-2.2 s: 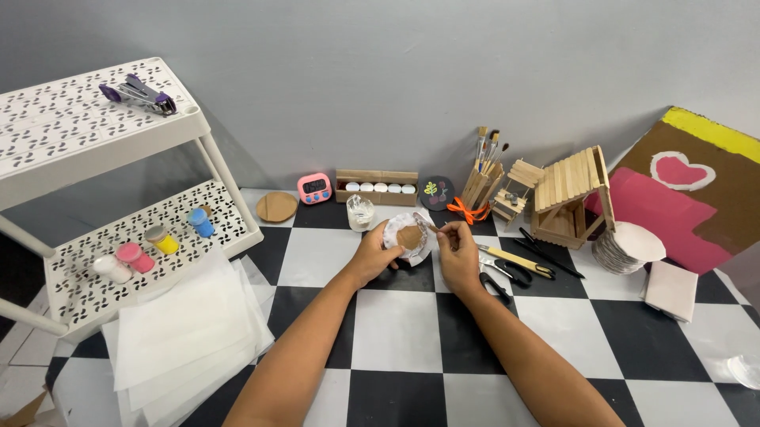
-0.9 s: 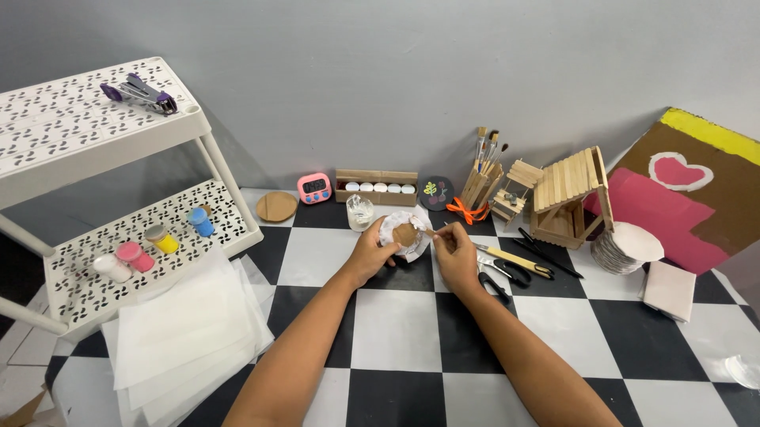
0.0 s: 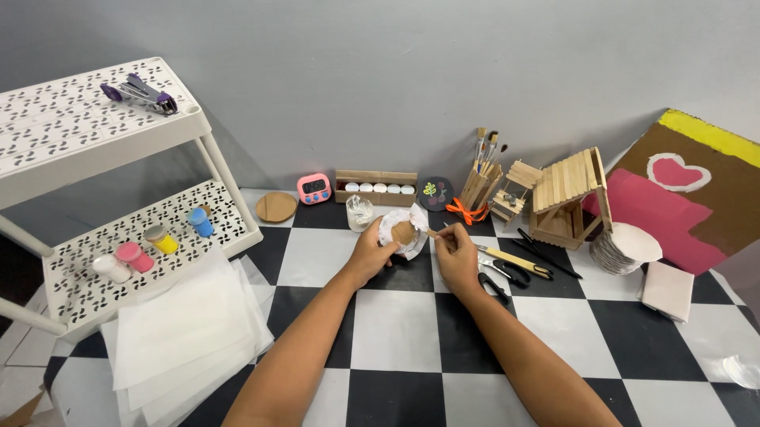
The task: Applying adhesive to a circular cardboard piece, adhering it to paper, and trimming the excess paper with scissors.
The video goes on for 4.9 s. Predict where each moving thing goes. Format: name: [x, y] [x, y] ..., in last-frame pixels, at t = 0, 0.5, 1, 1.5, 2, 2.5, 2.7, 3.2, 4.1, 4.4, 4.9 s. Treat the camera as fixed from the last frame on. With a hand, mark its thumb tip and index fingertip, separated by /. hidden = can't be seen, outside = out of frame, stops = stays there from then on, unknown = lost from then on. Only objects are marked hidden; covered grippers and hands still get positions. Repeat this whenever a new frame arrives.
cardboard disc wrapped in white paper: [404, 232] [405, 235] [400, 226] [395, 222] [404, 232] [399, 246] [404, 245] [417, 240] [422, 240] [420, 239] [415, 242]
wooden glue spreader stick: [433, 234] [433, 233] [434, 237] [434, 233] [421, 210] [367, 203] [360, 204] [371, 210] stops
left hand: [397, 245]/[396, 218] [398, 247]/[397, 219] [394, 239]/[386, 213] [390, 236]/[378, 207] [395, 245]/[396, 220] [395, 245]/[397, 222] [394, 245]/[395, 221] [407, 243]/[408, 224] [398, 235]/[403, 227] stops
right hand: [438, 239]/[439, 237] [438, 236]/[438, 234] [438, 239]/[438, 237] [443, 240]/[441, 232] [444, 221]/[435, 214] [382, 196]/[375, 196] [368, 207]/[360, 204] [434, 220]/[426, 211] [430, 232]/[429, 235] [430, 231]/[429, 235] [423, 236]/[425, 239]

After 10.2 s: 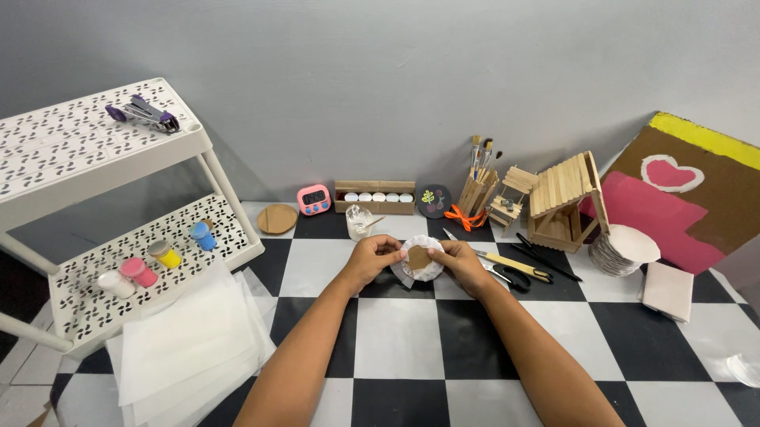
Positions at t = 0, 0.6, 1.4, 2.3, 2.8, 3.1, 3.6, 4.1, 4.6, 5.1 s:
cardboard disc wrapped in white paper: [419, 257] [418, 259] [415, 261] [423, 252] [421, 256] [421, 255] [421, 255] [426, 242] stops

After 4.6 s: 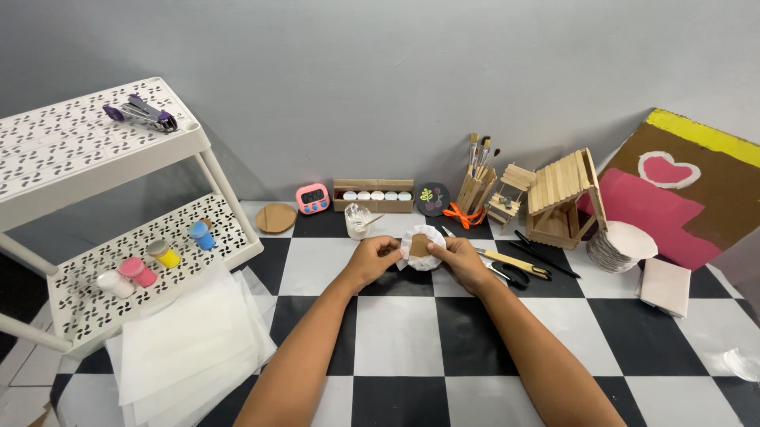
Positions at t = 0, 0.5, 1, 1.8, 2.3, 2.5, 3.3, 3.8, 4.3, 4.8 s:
cardboard disc wrapped in white paper: [422, 246] [420, 246] [419, 247] [418, 241] [419, 233] [416, 235] [401, 243] stops
wooden glue spreader stick: [370, 221] [370, 221] [370, 221] [370, 221] [370, 221] [370, 221] [374, 226] [393, 241] [398, 240] [393, 248]
small clear cup of white glue: [357, 221] [357, 221] [357, 221] [357, 221] [357, 221] [357, 221] [359, 224] [374, 227] [387, 237] [386, 242]
left hand: [405, 252]/[406, 249] [407, 253]/[405, 252] [406, 252]/[405, 253] [404, 249]/[398, 253] [400, 237]/[401, 245] [368, 224]/[374, 235] [366, 241]/[347, 222] [380, 239]/[370, 210] [385, 248]/[384, 219] [393, 249]/[387, 225]
right hand: [426, 244]/[425, 252] [426, 244]/[425, 250] [424, 246]/[423, 254] [419, 249]/[422, 250] [424, 242]/[424, 243] [423, 242]/[422, 244] [432, 241]/[426, 229] [420, 249]/[414, 228] [408, 252]/[400, 243] [403, 256]/[395, 250]

